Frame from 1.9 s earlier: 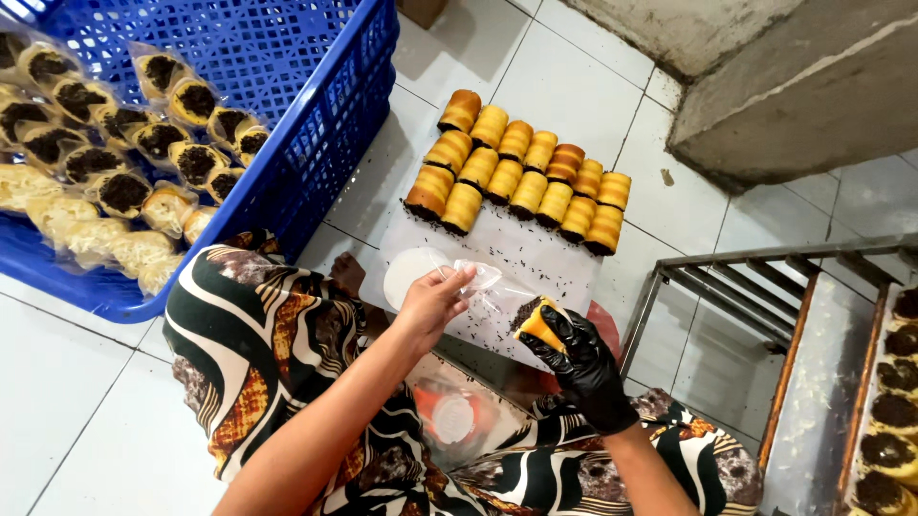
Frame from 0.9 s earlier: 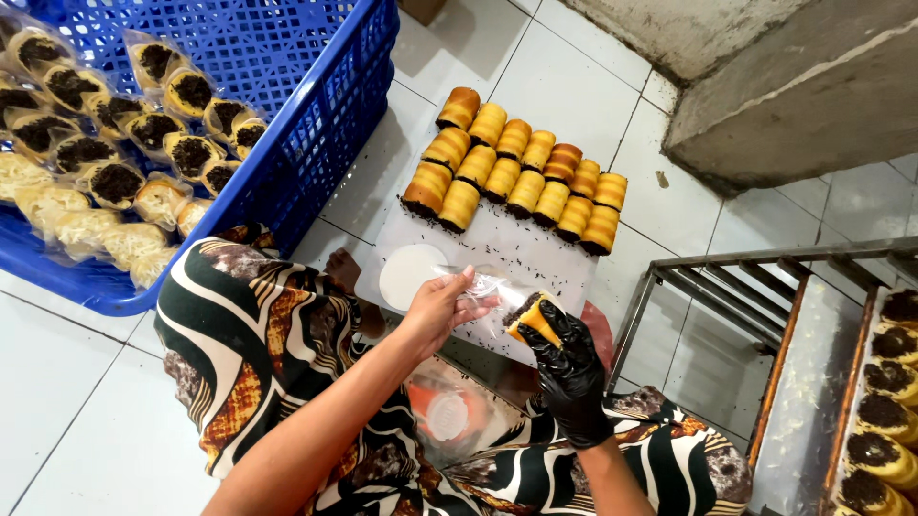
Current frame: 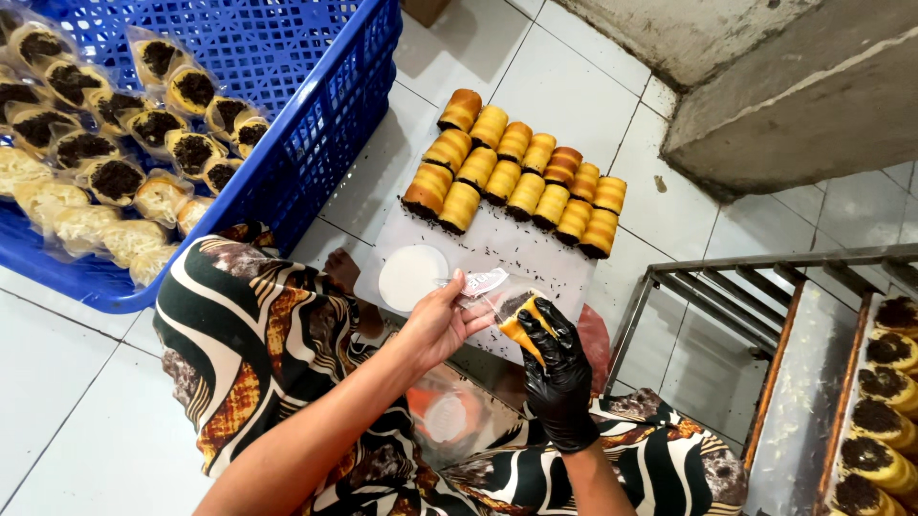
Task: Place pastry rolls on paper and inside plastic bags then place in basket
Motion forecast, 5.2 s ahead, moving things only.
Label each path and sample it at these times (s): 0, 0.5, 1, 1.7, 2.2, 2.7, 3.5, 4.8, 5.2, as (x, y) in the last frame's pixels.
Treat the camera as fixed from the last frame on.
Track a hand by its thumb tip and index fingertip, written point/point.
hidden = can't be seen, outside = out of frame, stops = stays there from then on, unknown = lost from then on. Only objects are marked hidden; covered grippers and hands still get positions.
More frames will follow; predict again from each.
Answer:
yellow pastry roll with chocolate sprinkles: (525, 320) (524, 318) (525, 316) (518, 312) (497, 327) (480, 314) (476, 314) outside (107, 42)
clear plastic bag with white logo: (489, 290) (488, 291) (490, 289) (484, 288) (467, 289) (457, 286) (470, 296) outside (108, 45)
left hand: (462, 272)/(489, 281) (459, 273)/(477, 285) (456, 272)/(464, 292) (452, 278)/(462, 294) (498, 306)/(501, 283) (480, 294)/(483, 279) (489, 292)/(504, 290) outside (120, 49)/(121, 32)
right hand: (529, 343)/(525, 316) (534, 339)/(526, 320) (540, 342)/(520, 319) (529, 338)/(511, 317) (513, 339)/(508, 310) (486, 345)/(499, 309) (486, 329)/(498, 311) unknown

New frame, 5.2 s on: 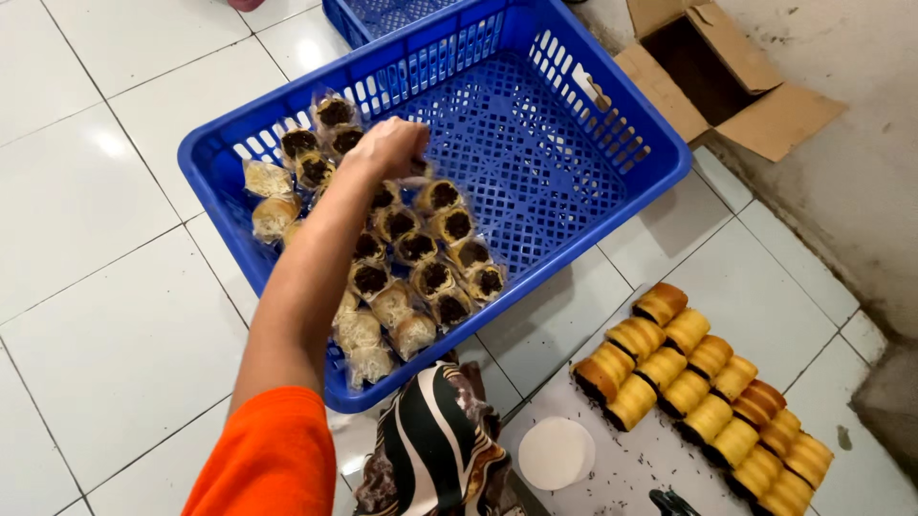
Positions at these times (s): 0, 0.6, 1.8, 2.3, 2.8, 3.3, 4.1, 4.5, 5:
yellow pastry roll with chocolate sprinkles: (415, 166) (458, 194) stops
clear plastic bag with white logo: (415, 169) (458, 194) stops
yellow pastry roll with chocolate sprinkles: (631, 403) (631, 403) (631, 403) (631, 403) (638, 400) outside outside outside outside
round white paper liner: hidden hidden (612, 490) outside outside outside outside outside hidden
left hand: (415, 168)/(421, 156) (493, 196)/(454, 207) outside outside outside outside outside outside outside

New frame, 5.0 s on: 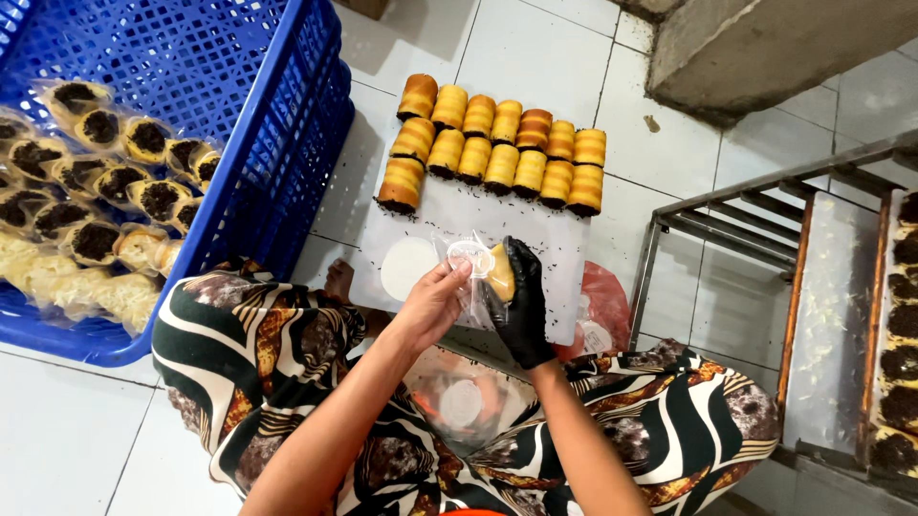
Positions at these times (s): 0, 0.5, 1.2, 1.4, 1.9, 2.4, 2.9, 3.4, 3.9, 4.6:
yellow pastry roll with chocolate sprinkles: (499, 272) (489, 282) (502, 316) (506, 297) (511, 288) (501, 285) (503, 280) (507, 280) (471, 292) (470, 288)
clear plastic bag with white logo: (469, 272) (471, 268) (448, 252) (459, 256) (473, 263) (474, 263) (468, 251) (463, 251) (437, 265) (447, 261)
left hand: (470, 262)/(469, 265) (468, 259)/(470, 262) (441, 243)/(439, 247) (448, 249)/(448, 253) (451, 254)/(463, 266) (453, 256)/(468, 266) (445, 250)/(464, 254) (463, 260)/(476, 256) (464, 266)/(470, 257) (468, 266)/(474, 269)
right hand: (485, 283)/(509, 246) (481, 303)/(501, 255) (521, 333)/(505, 306) (516, 317)/(510, 285) (512, 308)/(520, 273) (512, 304)/(493, 290) (507, 296)/(499, 272) (524, 312)/(502, 279) (489, 323)/(482, 279) (491, 311)/(484, 291)

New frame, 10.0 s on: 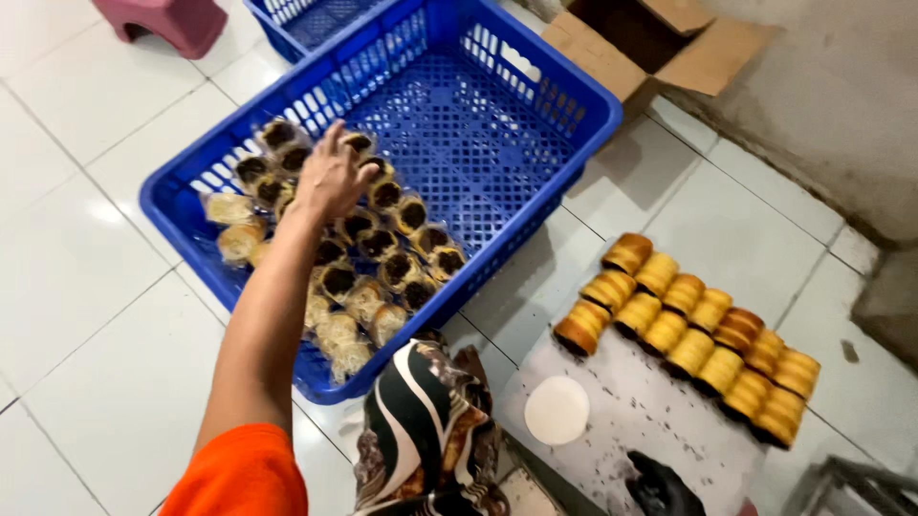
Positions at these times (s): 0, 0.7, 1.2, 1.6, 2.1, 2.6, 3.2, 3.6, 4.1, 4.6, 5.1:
browned striped pastry roll with chocolate sprinkles: (581, 327) (581, 327) (581, 327) (581, 327) (608, 338) (659, 443) (661, 448) (663, 453) (694, 479) (701, 483) (694, 488)
round white paper liner: hidden (569, 407) (622, 434) (672, 466) (672, 466) (672, 466) (672, 466) (662, 471) hidden hidden hidden
clear plastic bag with white logo: hidden hidden hidden hidden hidden hidden outside outside (672, 477) (665, 465) (676, 486)
left hand: (375, 166)/(347, 143) outside/(559, 501) outside outside outside outside outside outside (652, 475)/(650, 473) (661, 482)/(656, 477) (662, 484)/(656, 480)
right hand: (629, 476)/(633, 450) (578, 394)/(599, 387) (635, 417)/(639, 416) (632, 364)/(652, 358) (596, 344)/(604, 327) (637, 453)/(684, 425) (638, 452)/(689, 442) (652, 459)/(683, 433) (670, 481)/(710, 447) (688, 493)/(699, 467) (671, 509)/(703, 472)

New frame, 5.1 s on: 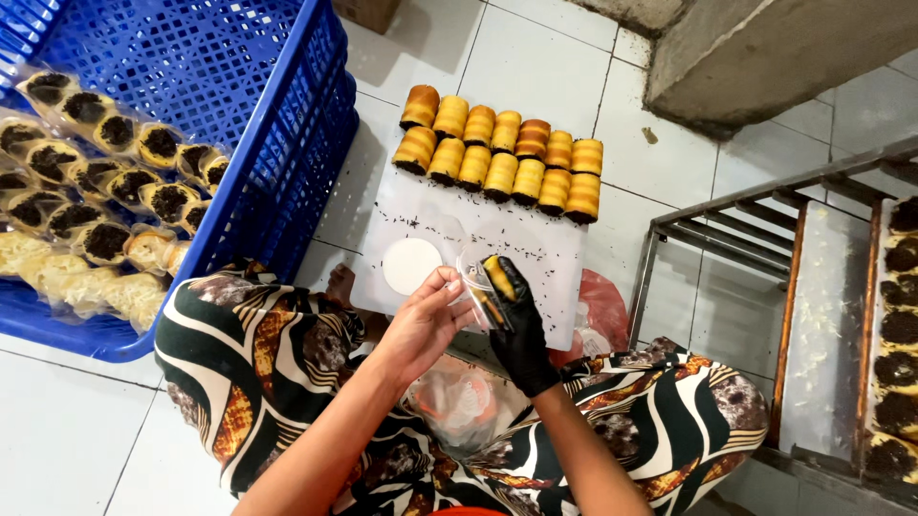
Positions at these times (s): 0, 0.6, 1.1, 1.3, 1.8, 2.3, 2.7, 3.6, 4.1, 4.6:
browned striped pastry roll with chocolate sprinkles: (498, 280) (496, 281) (527, 293) (505, 314) (516, 285) (537, 293) (509, 312) (521, 302) (520, 310) (517, 315)
clear plastic bag with white logo: (478, 282) (461, 285) (427, 251) (425, 258) (456, 282) (414, 274) (428, 277) (457, 288) (464, 288) (476, 289)
left hand: (458, 283)/(455, 283) (449, 276)/(444, 277) (442, 254)/(431, 254) (446, 258)/(438, 246) (471, 279)/(481, 292) (434, 263)/(441, 283) (438, 259)/(453, 278) (450, 271)/(469, 301) (455, 276)/(474, 304) (461, 275)/(491, 271)
right hand: (489, 305)/(498, 262) (487, 307)/(489, 273) (534, 317)/(518, 297) (526, 339)/(512, 315) (507, 307)/(523, 280) (539, 314)/(540, 288) (516, 335)/(517, 312) (531, 328)/(524, 301) (532, 336)/(524, 310) (530, 338)/(517, 316)

